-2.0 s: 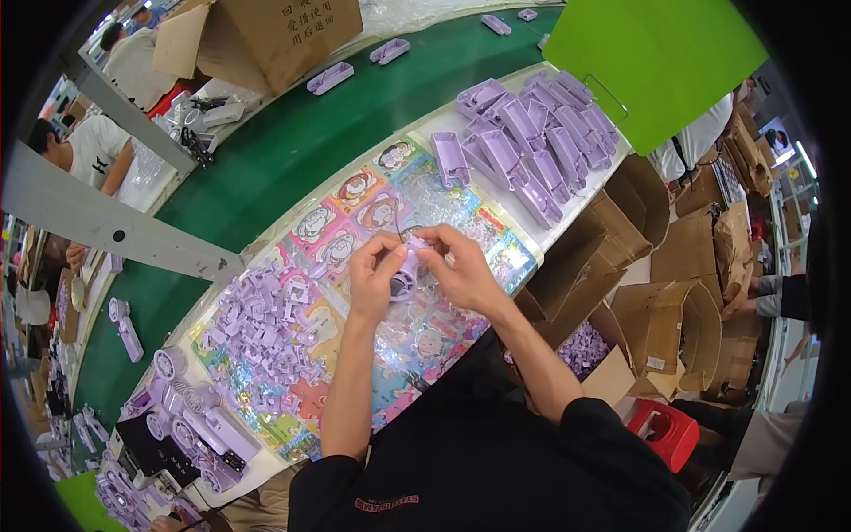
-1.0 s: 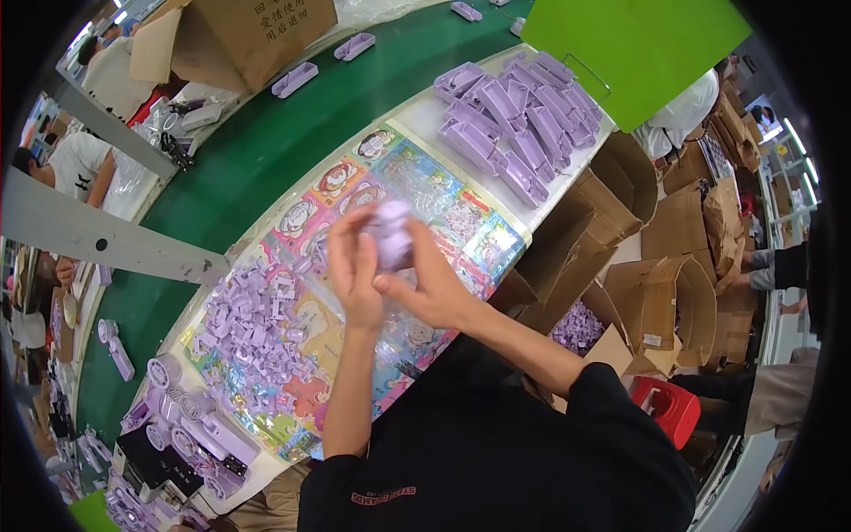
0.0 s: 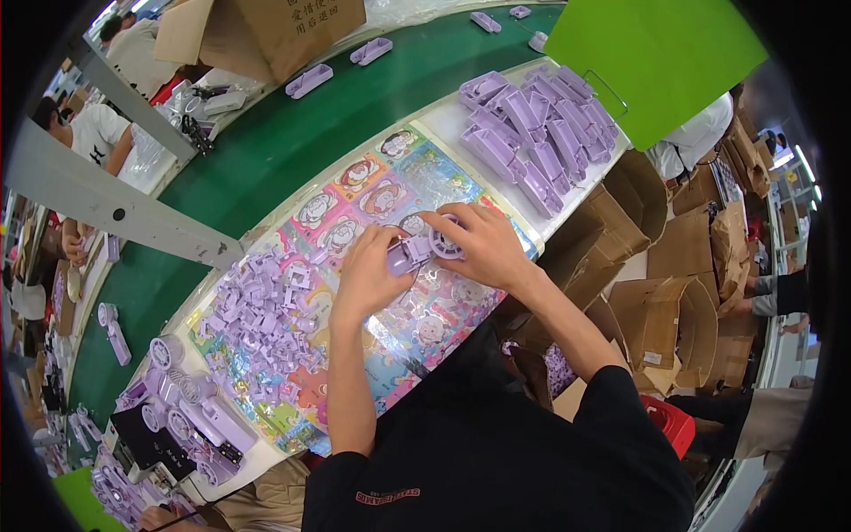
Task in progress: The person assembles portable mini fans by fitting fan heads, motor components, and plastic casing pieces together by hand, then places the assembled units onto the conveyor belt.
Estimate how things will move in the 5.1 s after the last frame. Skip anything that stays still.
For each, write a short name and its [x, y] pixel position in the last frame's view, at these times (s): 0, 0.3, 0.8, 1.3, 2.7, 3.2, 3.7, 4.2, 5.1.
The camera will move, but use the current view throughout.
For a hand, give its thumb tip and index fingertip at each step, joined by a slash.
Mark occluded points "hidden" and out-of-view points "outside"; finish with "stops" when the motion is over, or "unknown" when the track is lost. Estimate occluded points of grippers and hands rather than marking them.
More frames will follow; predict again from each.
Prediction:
round purple fan head: [445, 239] [445, 240] [444, 234] [331, 117] [218, 164] stops
purple handle casing: [403, 257] [403, 257] [402, 251] [311, 158] [222, 199] stops
purple handle casing: [308, 81] [308, 81] [308, 81] [308, 81] [347, 53] [356, 73] [418, 122] [417, 155] [417, 155]
purple handle casing: [371, 51] [371, 51] [371, 51] [371, 51] [383, 58] [380, 68] [445, 132] [446, 149] [446, 149]
left hand: [409, 271]/[401, 235] [416, 270]/[406, 233] [419, 257]/[407, 234] [320, 163]/[304, 153] [362, 90]/[365, 68] [364, 95]/[355, 85] [442, 165]/[428, 138] [455, 116]/[441, 108] [403, 98]/[395, 95]
right hand: [444, 260]/[426, 219] [447, 257]/[421, 218] [449, 247]/[414, 214] [376, 259]/[367, 207] [298, 265]/[280, 255] [296, 267]/[276, 257] [288, 275]/[266, 264] [288, 273]/[270, 264] [283, 248]/[259, 236]

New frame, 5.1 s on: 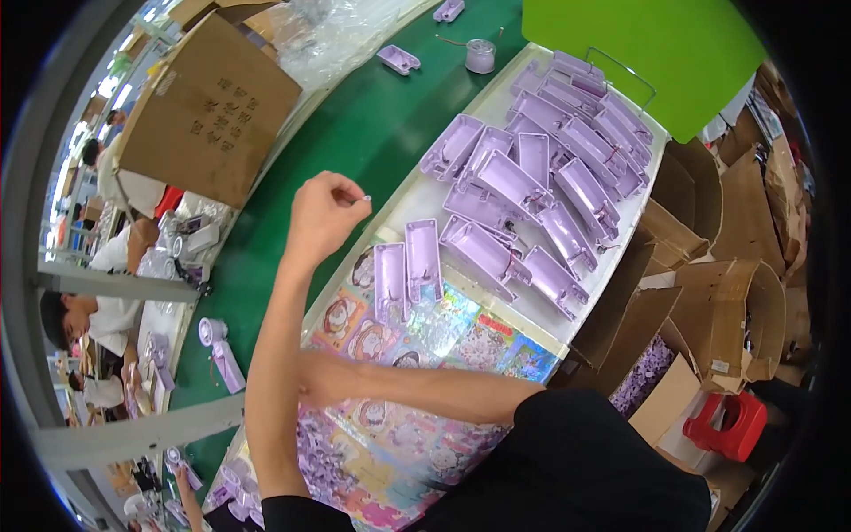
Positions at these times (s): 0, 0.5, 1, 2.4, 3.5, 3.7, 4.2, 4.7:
left hand: [362, 204]/[354, 200] [444, 396]/[443, 381] [480, 333]/[475, 344] [487, 330]/[478, 330] [509, 333]/[501, 326] [507, 333]/[500, 327] [510, 332]/[504, 326] [520, 330]/[515, 325]
right hand: [301, 390]/[276, 384] [427, 347]/[417, 361] [685, 257]/[688, 263] [485, 323]/[485, 317] [505, 314]/[501, 310] [507, 313]/[501, 309] [510, 312]/[505, 309] [500, 322]/[492, 321]

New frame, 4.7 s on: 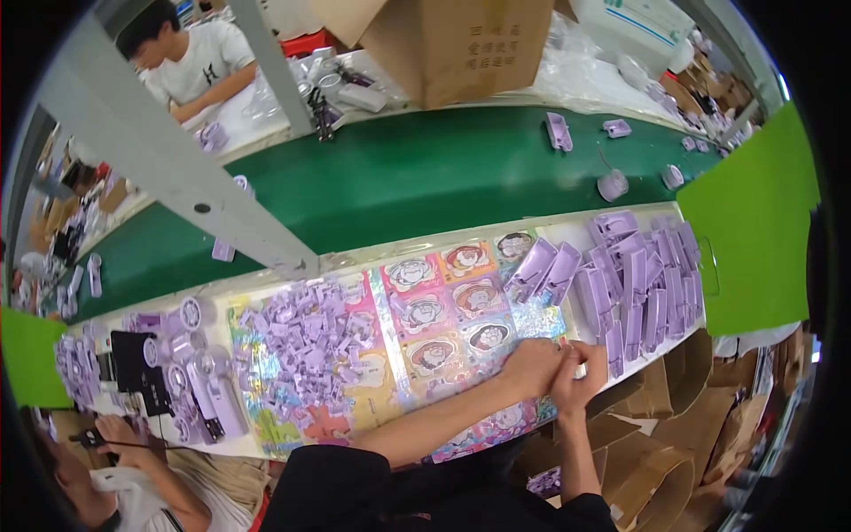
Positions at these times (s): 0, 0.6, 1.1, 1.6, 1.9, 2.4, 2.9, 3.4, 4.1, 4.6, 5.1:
round purple fan head: [612, 185] [612, 185] [612, 185] [612, 185] [612, 185] [612, 185] [612, 185] [612, 185] [559, 185] [527, 294] [438, 379]
left hand: [562, 367]/[559, 362] [559, 369]/[556, 363] [557, 366]/[552, 364] [556, 368]/[553, 365] [556, 366]/[553, 364] [554, 369]/[553, 365] [559, 365]/[552, 365] [559, 371]/[555, 365] [567, 364]/[563, 362] [545, 303]/[527, 264] [452, 399]/[454, 368]
right hand: [567, 351]/[565, 346] [362, 323]/[352, 309] [370, 308]/[361, 303] [370, 311]/[361, 303] [372, 311]/[363, 297] [390, 310]/[392, 291] [378, 300]/[387, 296] [399, 292]/[405, 282] [551, 196]/[570, 164] [536, 333]/[580, 287] [497, 368]/[492, 347]

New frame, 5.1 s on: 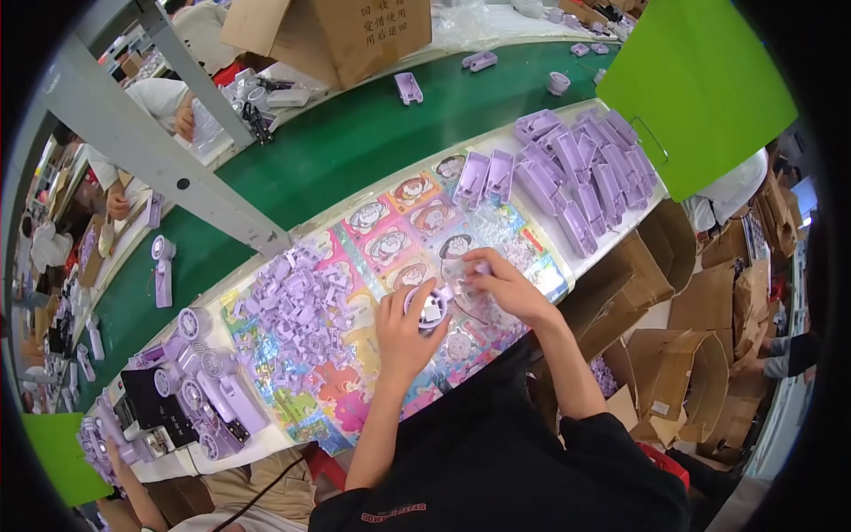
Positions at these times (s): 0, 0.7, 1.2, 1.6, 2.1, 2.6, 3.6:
round purple fan head: [427, 307] [417, 322] [414, 325] [423, 329] [397, 317] [457, 239] [468, 212]
purple handle casing: [408, 88] [408, 88] [408, 88] [408, 88] [408, 88] [408, 88] [402, 136]
small purple hinge piece: [481, 269] [438, 298] [431, 311] [429, 313] [410, 292] [424, 228] [428, 223]
left hand: [445, 318]/[433, 283] [435, 327]/[422, 298] [421, 317]/[414, 306] [418, 319]/[414, 312] [389, 303]/[388, 301] [403, 224]/[399, 206] [399, 159]/[401, 135]
right hand: [476, 276]/[465, 259] [437, 299]/[432, 290] [430, 323]/[423, 304] [429, 325]/[424, 307] [428, 306]/[430, 288] [429, 264]/[450, 234] [432, 260]/[458, 232]

